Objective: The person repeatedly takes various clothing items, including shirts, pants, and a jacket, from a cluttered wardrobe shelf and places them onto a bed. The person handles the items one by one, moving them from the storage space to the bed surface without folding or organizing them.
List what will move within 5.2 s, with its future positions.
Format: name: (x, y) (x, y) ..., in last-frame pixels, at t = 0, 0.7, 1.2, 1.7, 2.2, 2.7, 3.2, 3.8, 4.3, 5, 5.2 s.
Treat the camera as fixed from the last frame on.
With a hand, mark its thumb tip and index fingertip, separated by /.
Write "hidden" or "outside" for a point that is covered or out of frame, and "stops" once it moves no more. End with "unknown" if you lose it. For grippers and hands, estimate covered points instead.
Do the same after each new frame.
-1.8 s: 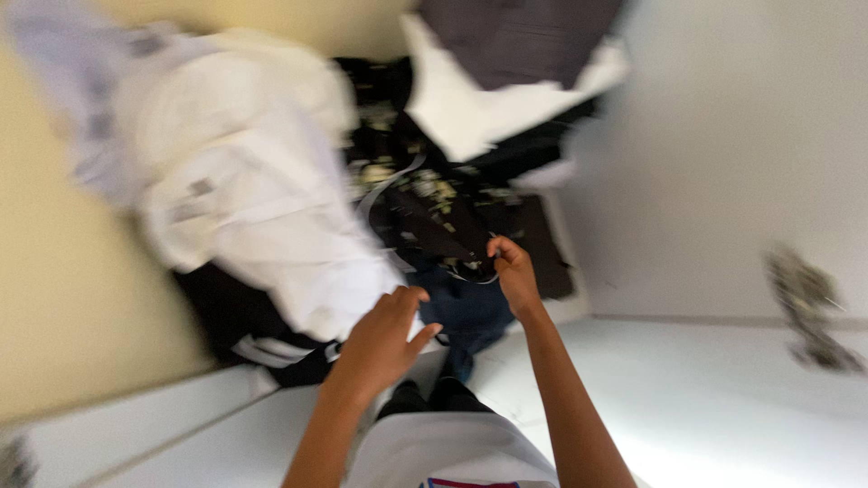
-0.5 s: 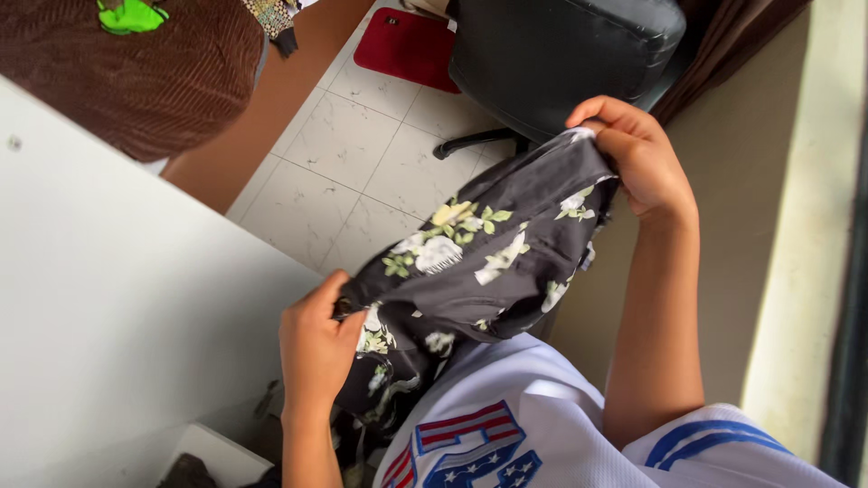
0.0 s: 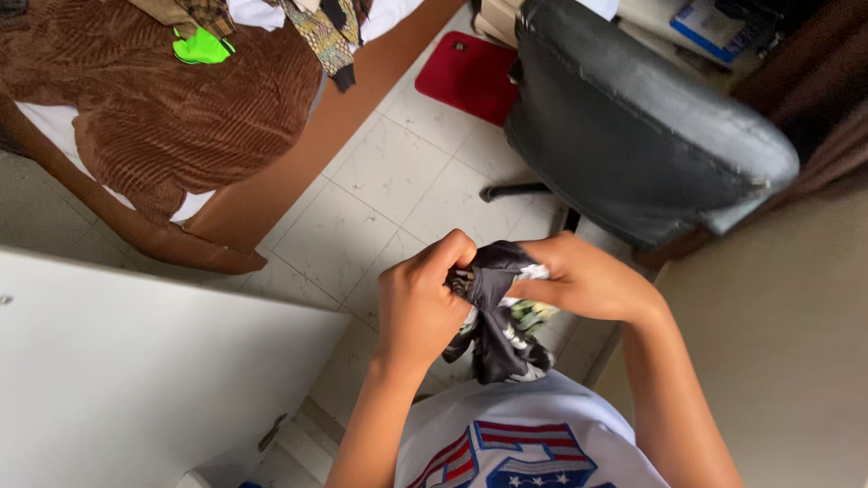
black floral garment: (499, 309) (467, 196) (468, 38) outside outside outside outside outside outside stops
left hand: (472, 267)/(464, 252) (430, 286)/(405, 271) (403, 133)/(392, 131) (388, 33)/(369, 50) outside outside outside outside outside (423, 182)/(411, 192) (551, 252)/(536, 257)
right hand: (513, 298)/(503, 277) (505, 152)/(482, 117) outside outside outside outside outside outside outside (425, 139)/(416, 170) (543, 215)/(537, 245)

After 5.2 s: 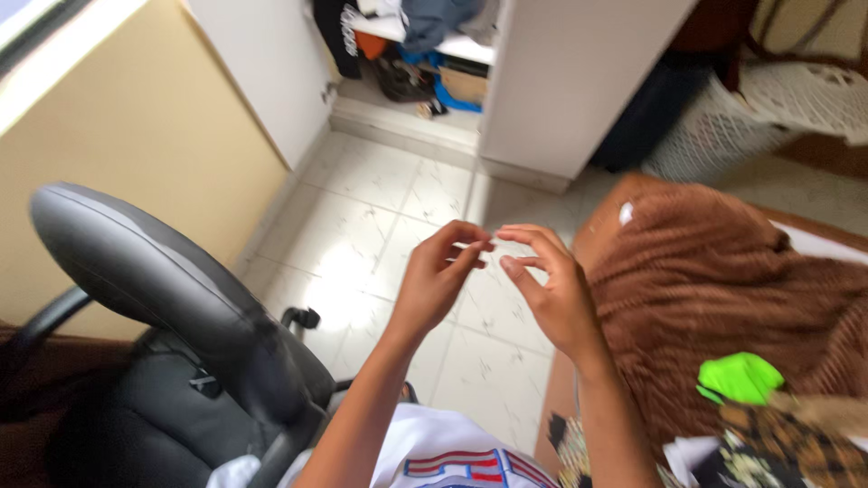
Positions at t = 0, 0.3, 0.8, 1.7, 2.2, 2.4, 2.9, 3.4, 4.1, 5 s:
white polo shirt: hidden outside outside outside outside outside outside outside outside (448, 155)
left hand: (480, 241)/(486, 239) (354, 198)/(362, 200) (350, 52)/(358, 57) outside outside outside outside outside outside (574, 72)/(574, 96)
right hand: (505, 260)/(501, 236) (419, 220)/(419, 203) (459, 46)/(457, 37) outside outside outside outside outside outside (406, 155)/(395, 174)

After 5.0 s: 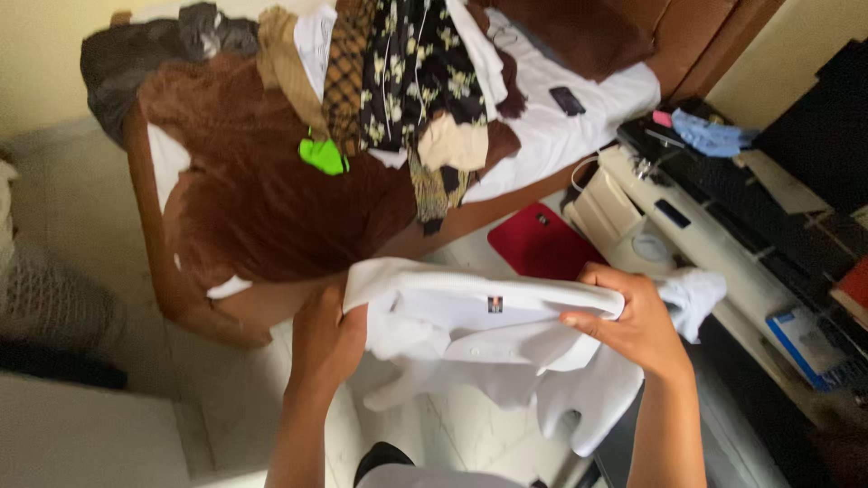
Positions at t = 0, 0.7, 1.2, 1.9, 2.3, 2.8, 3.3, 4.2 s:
white polo shirt: (488, 346) (490, 146) (510, 83) outside outside hidden hidden hidden
left hand: (366, 287)/(360, 293) (402, 118)/(426, 115) (448, 24)/(439, 34) outside (451, 161)/(438, 157) outside outside unknown
right hand: (563, 322)/(585, 308) (600, 83)/(607, 81) (584, 6)/(587, 22) (397, 6)/outside (467, 157)/(438, 158) (647, 459)/outside outside unknown

